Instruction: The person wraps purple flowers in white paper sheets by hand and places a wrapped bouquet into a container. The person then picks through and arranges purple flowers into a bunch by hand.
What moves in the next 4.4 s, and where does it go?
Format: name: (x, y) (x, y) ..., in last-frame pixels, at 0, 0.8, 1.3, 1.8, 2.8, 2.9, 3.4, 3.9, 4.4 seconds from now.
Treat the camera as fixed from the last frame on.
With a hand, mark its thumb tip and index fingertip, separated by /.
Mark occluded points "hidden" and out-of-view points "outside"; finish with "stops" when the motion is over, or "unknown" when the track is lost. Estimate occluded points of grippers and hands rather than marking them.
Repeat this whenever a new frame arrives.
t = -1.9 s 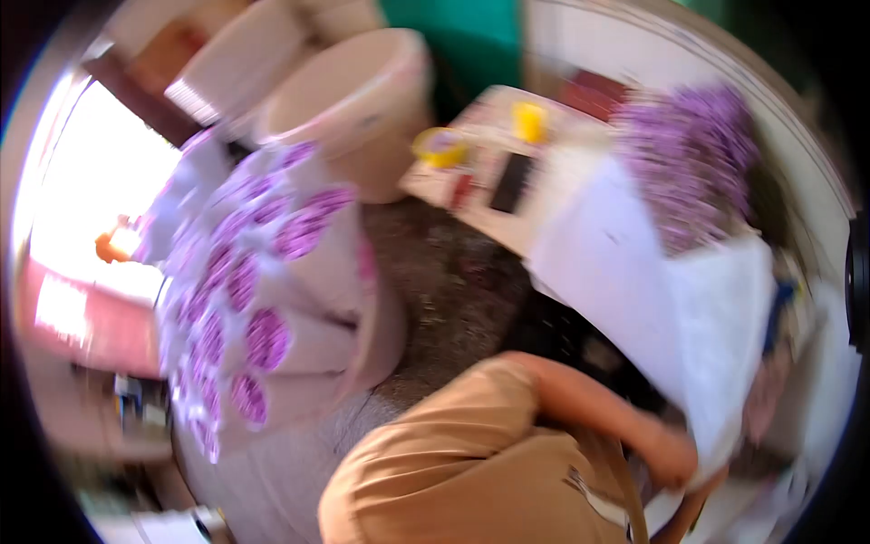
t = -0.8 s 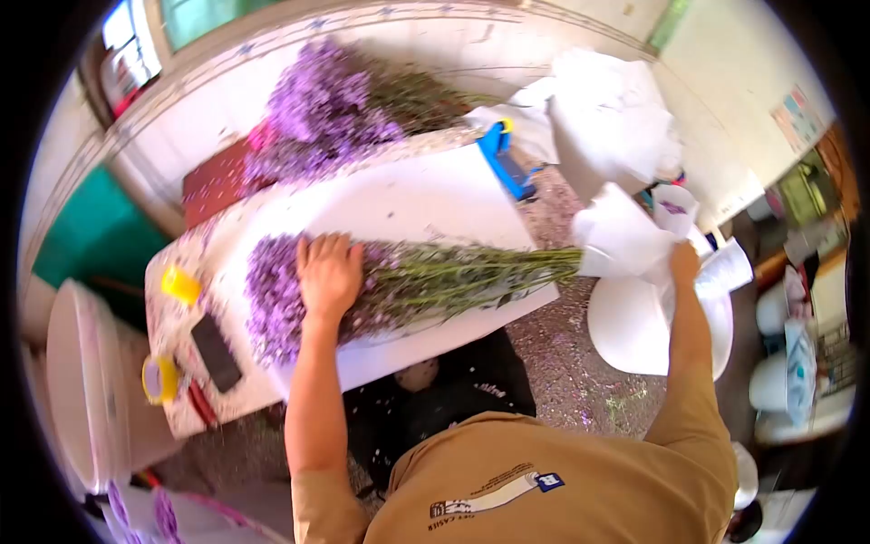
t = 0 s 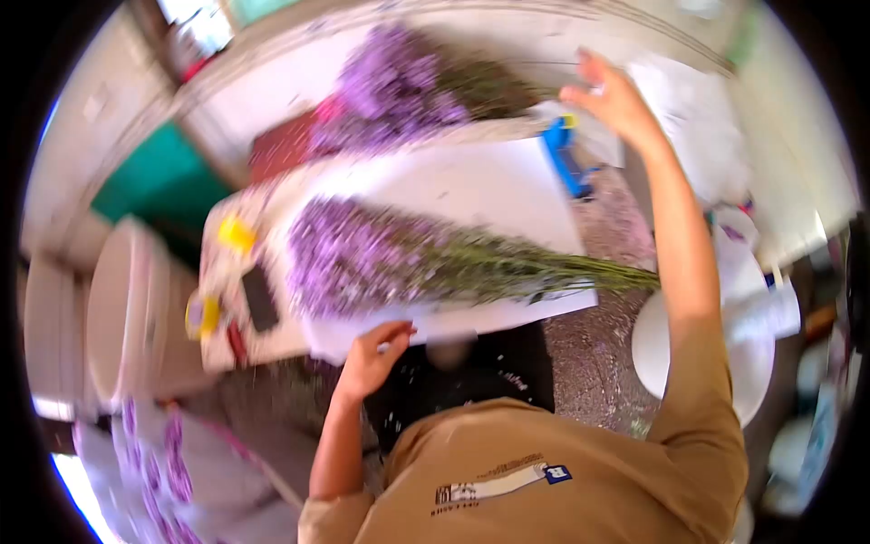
bunch of purple flowers: (415, 262) (497, 269) (502, 280) (469, 295) (486, 297) (494, 293) (470, 294) (475, 292) (477, 292)
left hand: (408, 338)/(411, 324) (493, 356)/(469, 290) (476, 347)/(456, 304) (406, 369)/(378, 333) (443, 232)/(444, 215) (441, 255)/(448, 246) (350, 259)/(350, 270) (418, 246)/(427, 237) (368, 213)/(372, 207)
right hand: (572, 95)/(591, 56) (550, 314)/(553, 245) (583, 292)/(580, 264) (540, 236)/(538, 213) (568, 247)/(570, 221) (570, 246)/(571, 220) (546, 244)/(549, 221) (551, 240)/(555, 221) (548, 243)/(557, 222)

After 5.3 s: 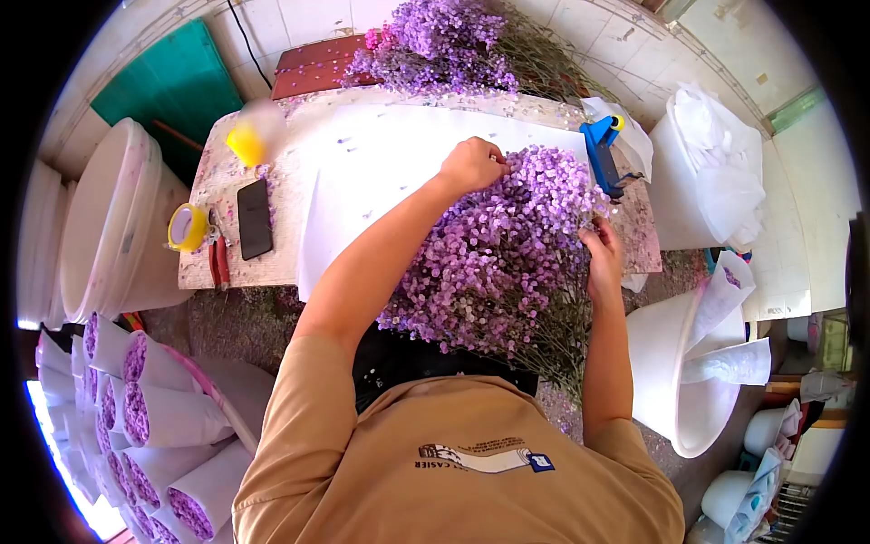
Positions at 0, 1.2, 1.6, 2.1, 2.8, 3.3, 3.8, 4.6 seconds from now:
bunch of purple flowers: (506, 256) (501, 258) (501, 257) (505, 257) (501, 265) (498, 261) (494, 274) (491, 282)
left hand: (505, 172)/(500, 166) (480, 162)/(472, 159) (496, 170)/(501, 168) (501, 177)/(497, 168) (512, 167)/(506, 159) (455, 346)/(478, 336) (444, 353)/(463, 344) (385, 328)/(388, 320)
right hand: (583, 230)/(589, 214) (584, 228)/(588, 210) (587, 227)/(588, 212) (587, 225)/(588, 209) (582, 226)/(591, 208) (508, 320)/(498, 297) (532, 291)/(539, 253) (461, 374)/(457, 367)

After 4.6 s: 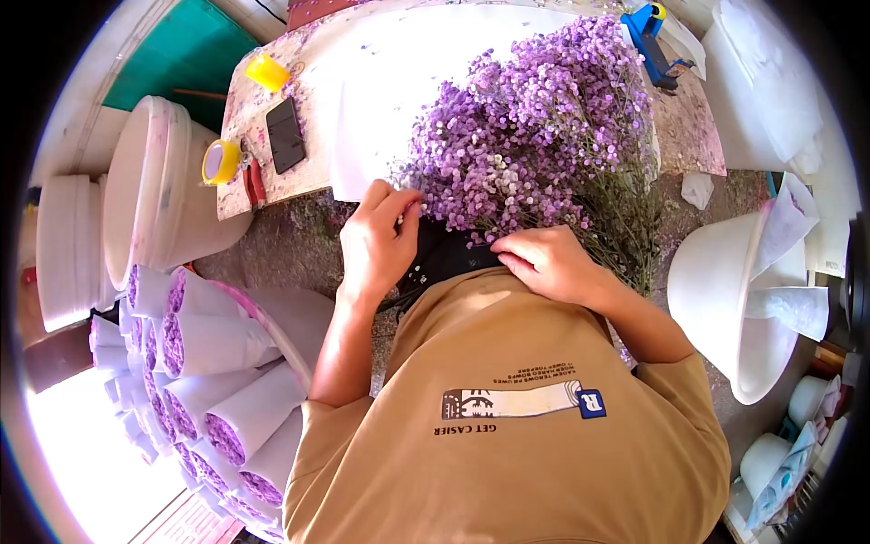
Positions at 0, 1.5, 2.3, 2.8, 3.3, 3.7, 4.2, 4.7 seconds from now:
bunch of purple flowers: (533, 147) (549, 145) (547, 145) (545, 141) (554, 143) (587, 128) (593, 130) (591, 145)
long-stemmed white flower sprig: hidden (511, 176) (511, 176) (511, 176) (544, 156) (572, 156) (560, 159) (551, 162)
left hand: (415, 204)/(418, 194) (449, 225)/(451, 217) (411, 197)/(411, 193) (329, 194)/(332, 185) (474, 203)/(465, 195) (597, 211)/(623, 186) (600, 186)/(604, 182) (624, 236)/(629, 236)
right hand: (507, 257)/(502, 249) (493, 234)/(492, 223) (497, 230)/(503, 227) (554, 199)/(559, 184) (581, 179)/(578, 183) (605, 198)/(599, 191) (623, 246)/(621, 238) (645, 256)/(644, 247)

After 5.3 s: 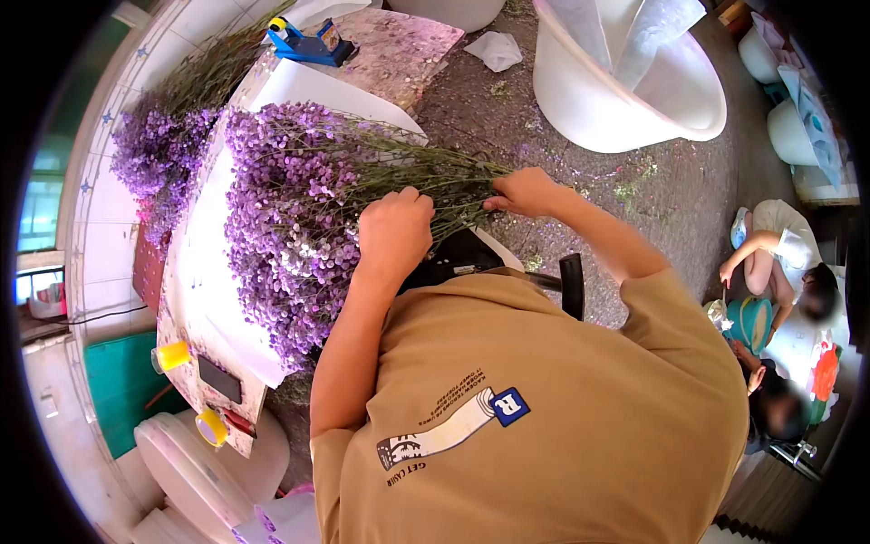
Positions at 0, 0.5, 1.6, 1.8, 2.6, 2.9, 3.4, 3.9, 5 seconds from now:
bunch of purple flowers: (326, 204) (340, 192) (380, 200) (408, 203) (312, 198) (294, 221) (269, 253) (266, 263) (270, 253)
long-stemmed white flower sprig: (313, 250) hidden hidden hidden hidden (228, 320) (281, 445) hidden hidden
left hand: (431, 213)/(422, 217) (439, 218)/(432, 217) (372, 224)/(371, 213) (395, 206)/(391, 184) (165, 300)/(184, 304) (130, 447)/(132, 421) (222, 466)/(223, 457) (269, 380)/(255, 376) (233, 356)/(228, 349)
right hand: (488, 207)/(510, 197) (495, 207)/(504, 204) (383, 101)/(393, 128) (343, 74)/(360, 113) (360, 287)/(321, 229) (360, 286)/(317, 232) (348, 297)/(307, 256) (337, 322)/(297, 300) (348, 312)/(303, 294)

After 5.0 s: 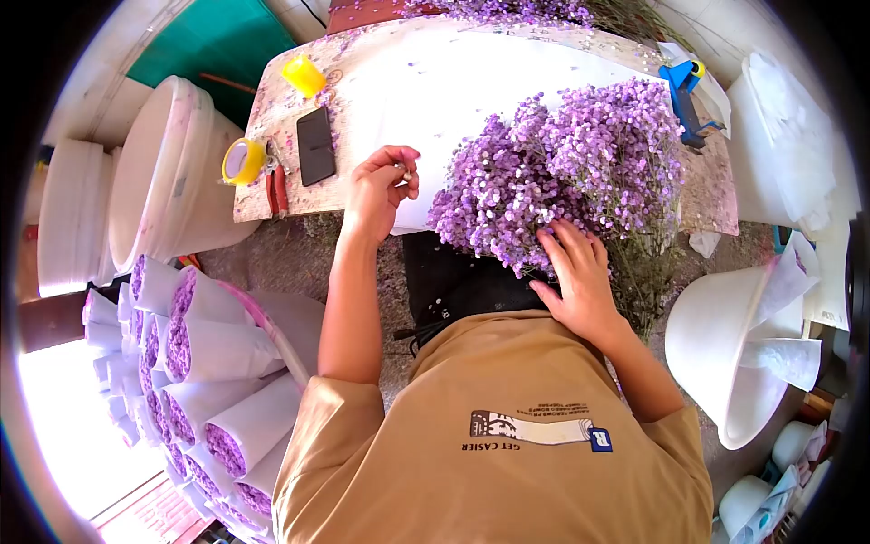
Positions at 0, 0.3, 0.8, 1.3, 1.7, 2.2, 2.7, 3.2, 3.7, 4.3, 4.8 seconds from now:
bunch of purple flowers: (564, 177) (570, 179) (579, 179) (587, 181) (587, 182) (587, 184) (587, 185) (582, 185) (587, 185) (579, 179) (577, 179)
left hand: (404, 167)/(412, 158) (473, 163)/(468, 170) (471, 156)/(471, 155) (483, 173)/(488, 166) (489, 159)/(487, 154) (461, 132)/(465, 129) (412, 141)/(417, 135) (462, 160)/(463, 160) (469, 171)/(469, 166) (479, 124)/(479, 120) (489, 131)/(483, 128)

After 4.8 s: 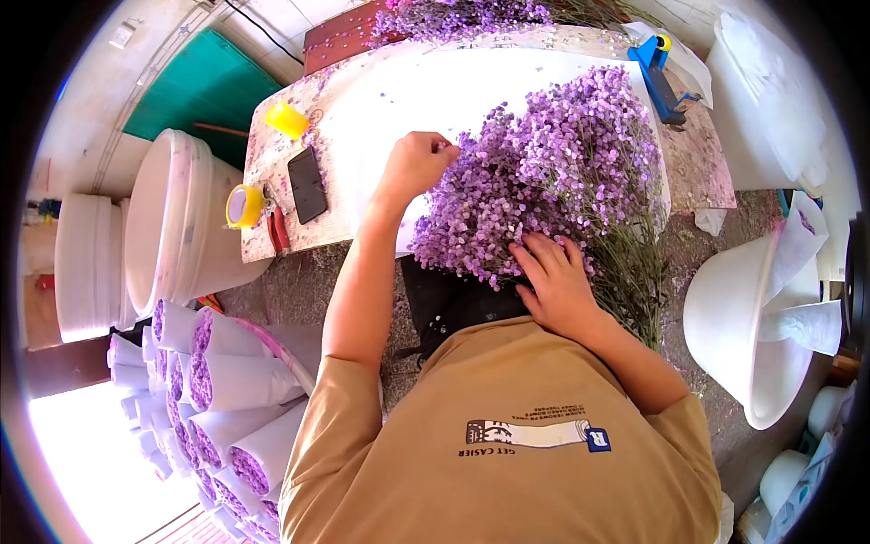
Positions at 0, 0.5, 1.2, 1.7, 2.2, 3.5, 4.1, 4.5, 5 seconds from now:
bunch of purple flowers: (546, 182) (547, 182) (559, 179) (559, 185) (569, 184) (604, 197) (540, 184) (520, 194) (604, 243)
left hand: (455, 151)/(450, 148) (474, 153)/(468, 145) (491, 162)/(478, 153) (439, 167)/(448, 161) (485, 204)/(483, 196) (584, 308)/(567, 216) (359, 190)/(348, 175) (464, 293)/(457, 258) (536, 251)/(536, 215)

